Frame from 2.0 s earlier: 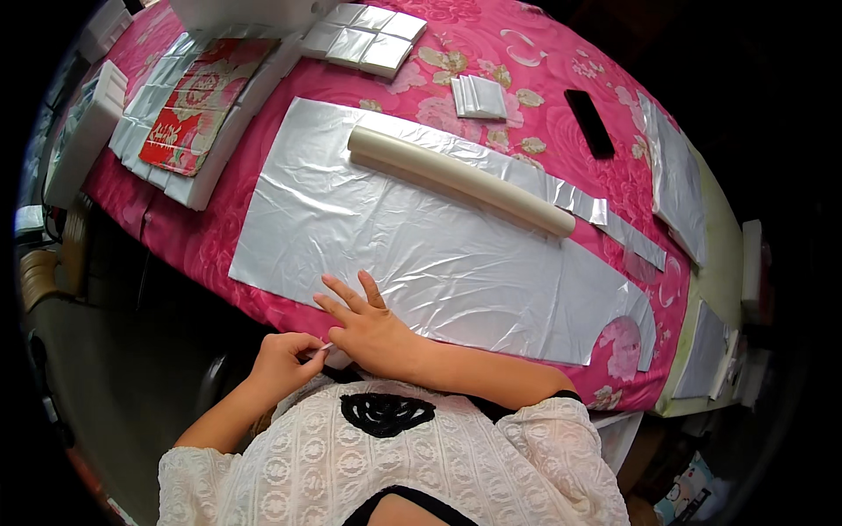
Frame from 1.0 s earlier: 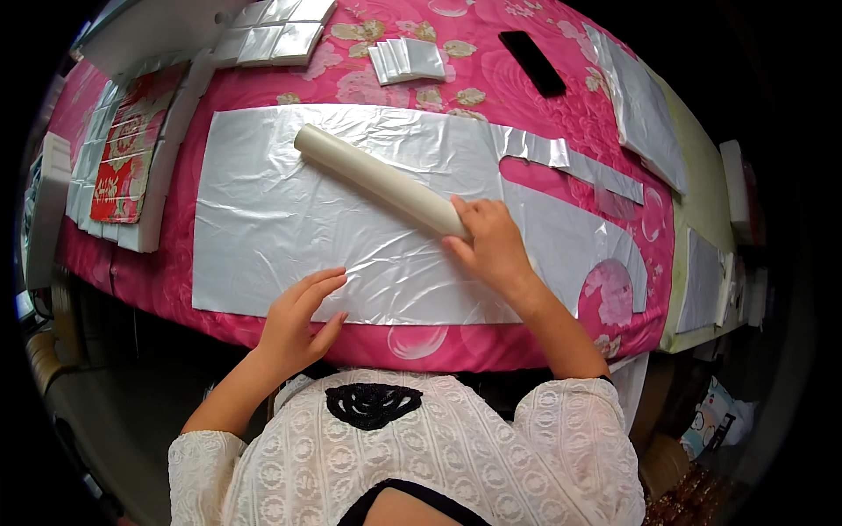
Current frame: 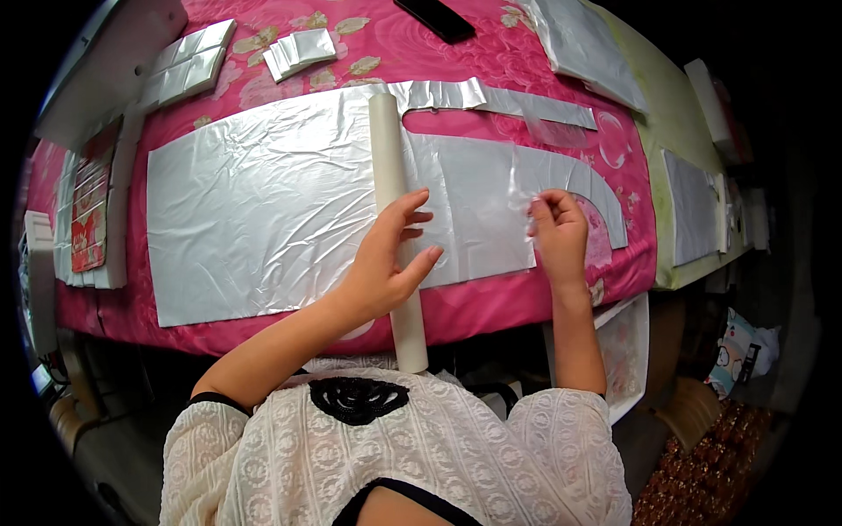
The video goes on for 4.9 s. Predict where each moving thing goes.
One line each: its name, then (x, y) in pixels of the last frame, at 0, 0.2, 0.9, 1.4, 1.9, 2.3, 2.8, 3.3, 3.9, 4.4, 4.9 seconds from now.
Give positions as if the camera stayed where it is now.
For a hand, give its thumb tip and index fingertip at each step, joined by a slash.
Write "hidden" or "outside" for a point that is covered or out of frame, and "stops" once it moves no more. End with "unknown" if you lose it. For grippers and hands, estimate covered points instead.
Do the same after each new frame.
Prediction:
cream plastic tube: (397, 230) (397, 230) (406, 232) (406, 235) (403, 228) (403, 228) (403, 228) (403, 228) (403, 228) (389, 240) (211, 278)
translucent plastic bag: (368, 204) (342, 205) (312, 209) (300, 208) (303, 197) (312, 203) (312, 192) (268, 204) (284, 208) (265, 212) (196, 245)
left hand: (432, 248)/(428, 196) (376, 232)/(383, 229) (191, 215)/(191, 205) (387, 235)/(382, 185) (385, 235)/(377, 186) (380, 240)/(376, 188) (368, 222)/(355, 162) (279, 221)/(265, 184) (212, 254)/(204, 230) (151, 271)/(154, 252) (158, 332)/(155, 312)
right hand: (529, 206)/(528, 203) (383, 317)/(381, 287) (406, 339)/(434, 328) (408, 342)/(439, 335) (400, 97)/(388, 111) (581, 90)/(567, 84) (570, 68)/(560, 46) (415, 147)/(439, 70) (504, 147)/(498, 118) (383, 261)/(366, 209) (212, 283)/(193, 257)

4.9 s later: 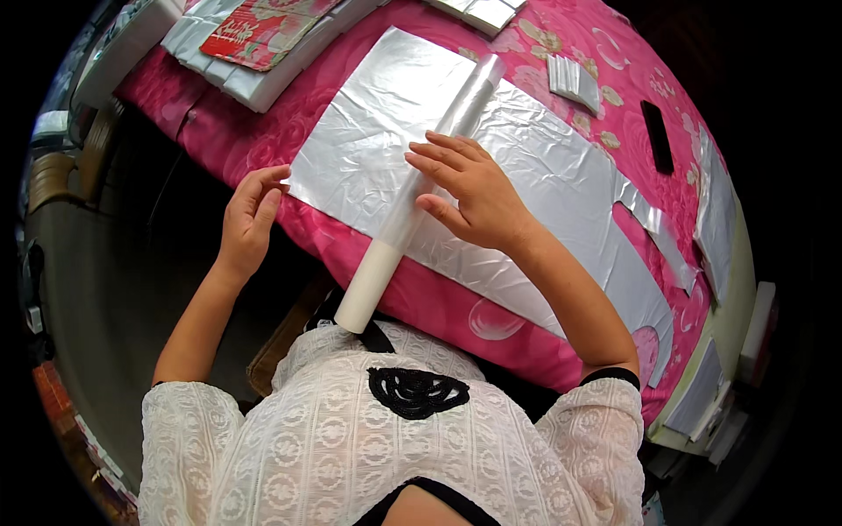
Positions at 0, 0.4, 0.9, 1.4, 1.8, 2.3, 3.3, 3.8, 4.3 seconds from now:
cream plastic tube: (413, 197) (351, 158) (370, 170) (431, 188) (401, 240) (381, 259) (450, 280) (476, 210) (533, 193)
translucent plastic bag: (401, 151) (375, 126) (390, 131) (445, 160) (422, 218) (423, 215) (508, 207) (507, 199) (492, 211)
left hand: (277, 191)/(287, 169) (329, 259)/(293, 198) (324, 279)/(371, 252) (397, 256)/(416, 252) (361, 278)/(374, 292) (348, 307)/(369, 305) (381, 297)/(394, 264) (439, 331)/(473, 270) (438, 337)/(472, 277)
right hand: (413, 203)/(404, 162) (318, 134)/(324, 99) (375, 82)/(385, 72) (427, 147)/(431, 132) (508, 125)/(507, 126) (508, 142)/(501, 144) (579, 148)/(575, 154) (555, 133)/(552, 134) (557, 232)/(568, 199)

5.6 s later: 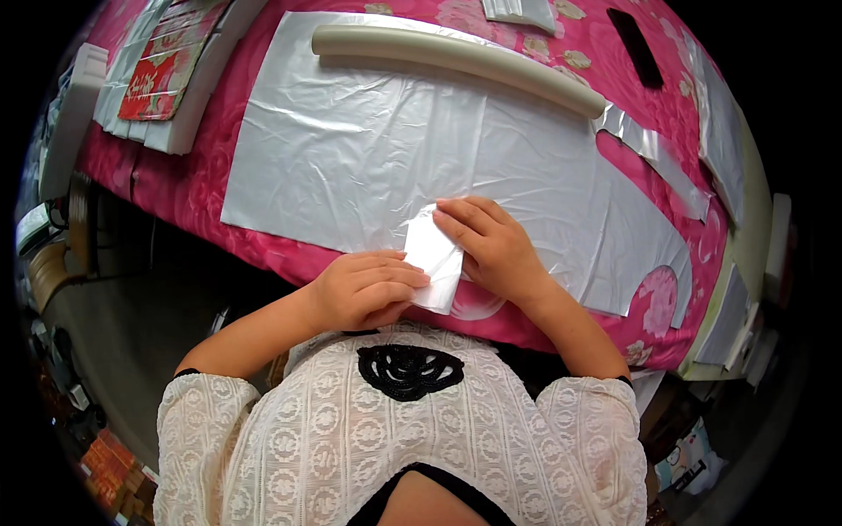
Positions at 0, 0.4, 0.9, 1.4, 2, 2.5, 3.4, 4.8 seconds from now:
translucent plastic bag: (439, 237) (442, 224) (456, 156) (458, 159) (444, 211) (439, 173) (447, 170) (522, 15)
left hand: (406, 317)/(415, 292) (419, 233)/(438, 192) (448, 240)/(449, 176) (429, 203)/(433, 192) (424, 269)/(438, 209) (423, 187)/(401, 139) (460, 231)/(435, 138) outside
right hand: (465, 245)/(440, 216) (468, 224)/(459, 206) (470, 181)/(480, 170) (488, 184)/(467, 153) (468, 226)/(462, 212) (457, 173)/(471, 189) (454, 187)/(469, 152) (528, 20)/(543, 23)

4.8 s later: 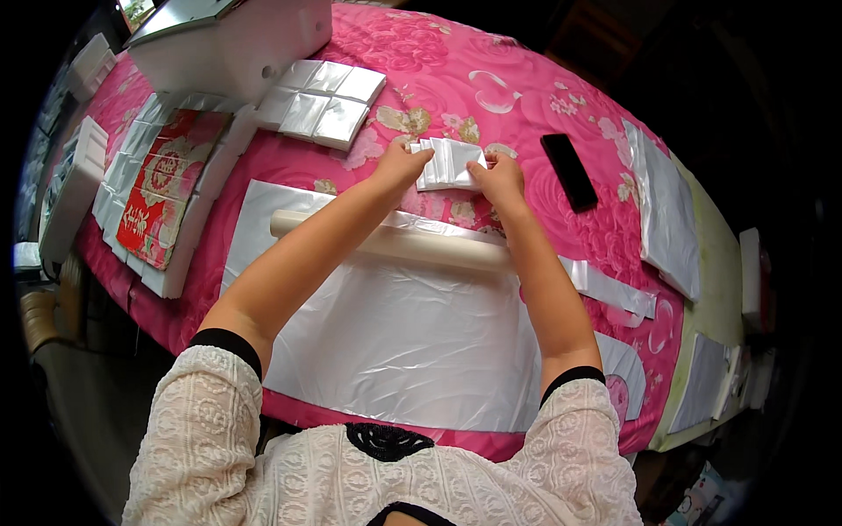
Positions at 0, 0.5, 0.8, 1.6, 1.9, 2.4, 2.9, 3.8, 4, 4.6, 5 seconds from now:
cream plastic tube: (401, 243) (401, 243) (401, 243) (401, 243) (401, 243) (401, 243) (426, 305) (489, 368) (489, 368) (485, 359) (489, 365)
stack of folded plastic bags: (449, 164) (449, 201) (414, 314) (415, 94) (403, 95) (393, 95) stops
translucent plastic bag: hidden hidden hidden hidden hidden hidden (393, 312) (451, 338) (440, 343) (388, 305) (396, 317)
left hand: (433, 150)/(420, 151) (437, 208)/(439, 188) (417, 323)/(404, 281) (403, 341)/(395, 293) (403, 342)/(398, 296) (404, 341)/(402, 299) (436, 370)/(439, 315) (498, 422)/(518, 382) (483, 395)/(485, 384) (251, 286)/(257, 276) (464, 369)/(481, 329)
right hand: (466, 165)/(482, 161) (443, 220)/(467, 175) (415, 325)/(435, 280) (414, 100)/(419, 107) (399, 117)/(409, 110) (399, 129)/(423, 111) (460, 377)/(471, 340) (590, 380)/(597, 380) (456, 441)/(471, 425) (453, 454)/(475, 456) (455, 460)/(472, 459)

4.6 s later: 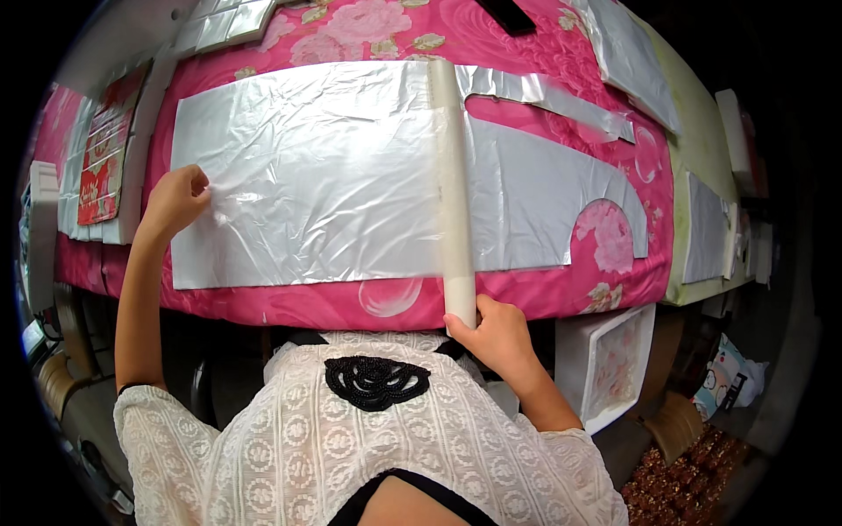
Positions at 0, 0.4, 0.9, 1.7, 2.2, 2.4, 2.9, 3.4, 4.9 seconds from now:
cream plastic tube: (453, 197) (456, 199) (453, 197) (453, 197) (453, 197) (459, 200) (367, 206) (236, 221) (272, 242)
translucent plastic bag: (342, 178) (341, 170) (341, 164) (332, 159) (309, 167) (309, 169) (287, 176) (228, 183) (278, 197)
left hand: (198, 196)/(201, 184) (432, 211)/(437, 161) (429, 215)/(427, 162) (434, 217)/(434, 163) (433, 218)/(433, 166) (443, 219)/(440, 164) (270, 215)/(262, 165) (231, 324)/(203, 294) (247, 298)/(288, 306)
right hand: (447, 318)/(474, 318) (450, 323)/(472, 321) (467, 80)/(450, 86) (375, 58)/(376, 33) (206, 295)/(164, 246) (439, 210)/(430, 170) (320, 270)/(297, 235) (228, 233)/(200, 205) (277, 149)/(294, 133)

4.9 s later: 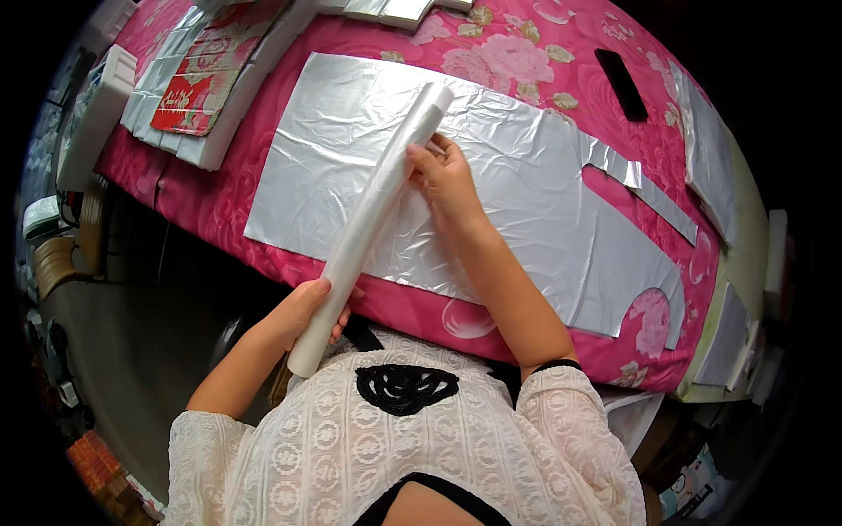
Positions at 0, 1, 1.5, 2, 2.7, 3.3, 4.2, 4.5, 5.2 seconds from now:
cream plastic tube: (364, 229) (375, 273) (425, 294) (460, 217) (588, 159) (480, 131) (488, 116) stops
translucent plastic bag: (384, 188) (453, 184) (477, 193) (466, 190) (459, 195) (453, 210) (443, 265) (453, 237) (462, 193)
left hand: (328, 276)/(357, 296) (314, 338)/(343, 344) (348, 316)/(354, 286) (426, 329)/(449, 266) (435, 341)/(450, 274) (441, 347)/(462, 296) (414, 292)/(446, 254) (433, 249)/(444, 212) (460, 270)/(457, 205)
right hand: (411, 145)/(422, 134) (532, 116)/(532, 122) (548, 119)/(547, 125) (500, 115)/(499, 117) (589, 194)/(601, 166) (488, 145)/(478, 116) (464, 257)/(451, 240) (472, 240)/(465, 230) (468, 214)/(484, 182)

